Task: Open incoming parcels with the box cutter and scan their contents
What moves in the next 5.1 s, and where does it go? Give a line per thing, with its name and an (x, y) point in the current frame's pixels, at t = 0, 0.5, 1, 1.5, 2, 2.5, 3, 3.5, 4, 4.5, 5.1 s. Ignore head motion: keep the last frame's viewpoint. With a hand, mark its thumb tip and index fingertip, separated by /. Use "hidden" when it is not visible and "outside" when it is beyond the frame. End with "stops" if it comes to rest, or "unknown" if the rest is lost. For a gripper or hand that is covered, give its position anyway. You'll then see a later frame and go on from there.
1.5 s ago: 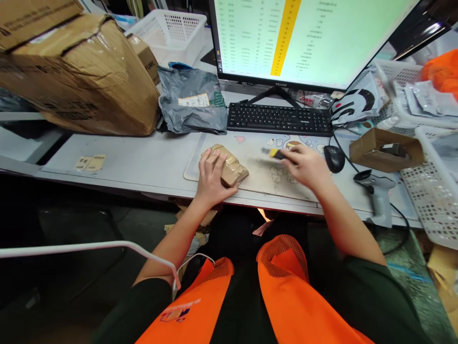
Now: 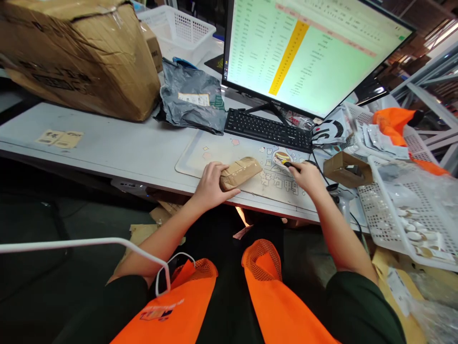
small brown cardboard box: (240, 173) (248, 184) (249, 185) (250, 181) (238, 191) (242, 203) (239, 196) (234, 193) (240, 188) (244, 190) (181, 168)
left hand: (238, 189)/(230, 168) (249, 168)/(249, 159) (253, 156)/(252, 165) (244, 160)/(240, 159) (237, 181)/(242, 159) (244, 196)/(246, 179) (226, 196)/(240, 185) (237, 197)/(242, 187) (245, 199)/(248, 173) (242, 198)/(249, 174) (190, 164)/(205, 155)
right hand: (291, 166)/(290, 162) (254, 151)/(253, 163) (257, 152)/(260, 166) (266, 165)/(266, 161) (259, 185)/(248, 177) (259, 195)/(248, 185) (252, 191)/(254, 175) (248, 187)/(247, 183) (243, 193)/(249, 178) (245, 203)/(249, 176) (286, 148)/(288, 141)

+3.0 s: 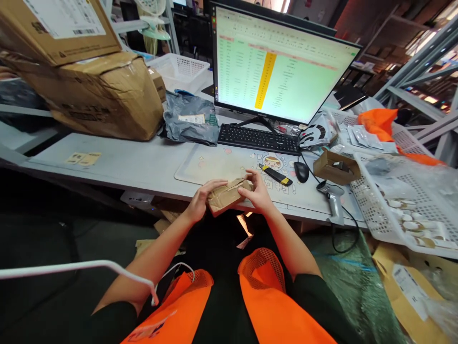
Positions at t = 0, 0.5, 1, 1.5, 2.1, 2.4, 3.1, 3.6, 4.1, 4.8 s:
small brown cardboard box: (228, 195) (225, 193) (232, 189) (236, 191) (178, 174) (173, 178) (178, 181) (181, 167) (169, 154) (169, 154)
left hand: (212, 191)/(229, 185) (226, 195)/(232, 187) (236, 199)/(238, 176) (233, 198)/(239, 177) (185, 170)/(199, 162) (175, 175)/(189, 168) (176, 175)/(191, 170) (189, 166)/(170, 147) (242, 143)/(240, 137) (241, 141)/(237, 136)
right hand: (238, 189)/(242, 176) (236, 186)/(236, 184) (231, 191)/(237, 179) (235, 201)/(238, 177) (274, 153)/(276, 147) (272, 152)/(276, 150) (271, 153)/(275, 148) (270, 145)/(271, 141) (245, 142)/(246, 136) (245, 142)/(246, 140)

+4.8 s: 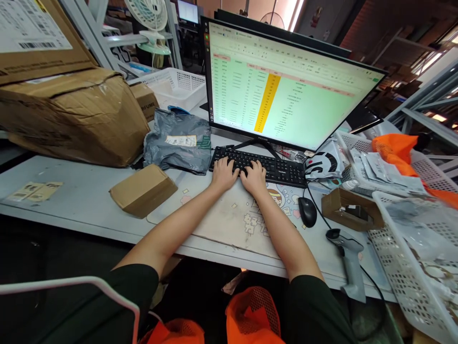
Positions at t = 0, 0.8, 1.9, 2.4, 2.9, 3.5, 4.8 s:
small brown cardboard box: (144, 190) (144, 190) (144, 190) (150, 187) (129, 193) (148, 163) (68, 194)
left hand: (238, 169)/(233, 161) (236, 167)/(232, 159) (234, 167)/(234, 162) (165, 193)/(148, 172) (129, 210)/(102, 191) (154, 173)/(130, 154) (131, 242)/(137, 201)
right hand: (242, 171)/(244, 168) (247, 171)/(251, 162) (279, 186)/(284, 176) stops

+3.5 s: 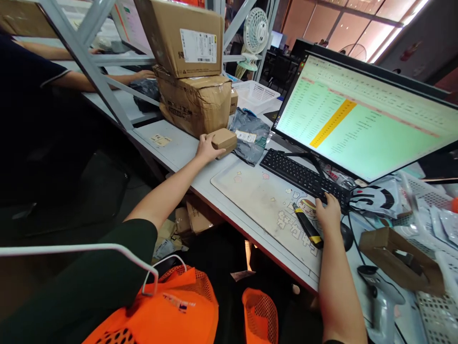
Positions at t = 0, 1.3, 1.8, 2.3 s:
small brown cardboard box: (223, 142) (188, 144) stops
grey plastic mailer bag: (248, 137) hidden hidden (235, 173)
left hand: (224, 151)/(215, 133) (211, 185)/(216, 163) (248, 271)/(249, 258) (200, 179)/(205, 182)

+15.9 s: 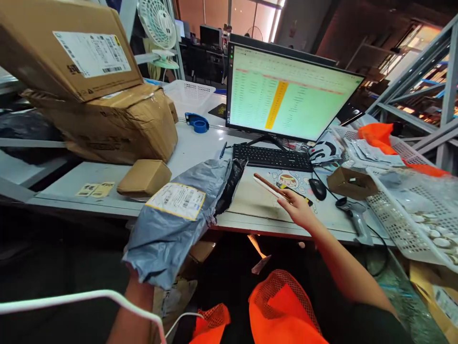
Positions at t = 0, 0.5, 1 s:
brown and white pens: (269, 186) (209, 164) (215, 164)
right hand: (276, 199)/(273, 194) (218, 169)/(219, 164) (226, 276)/(230, 223)

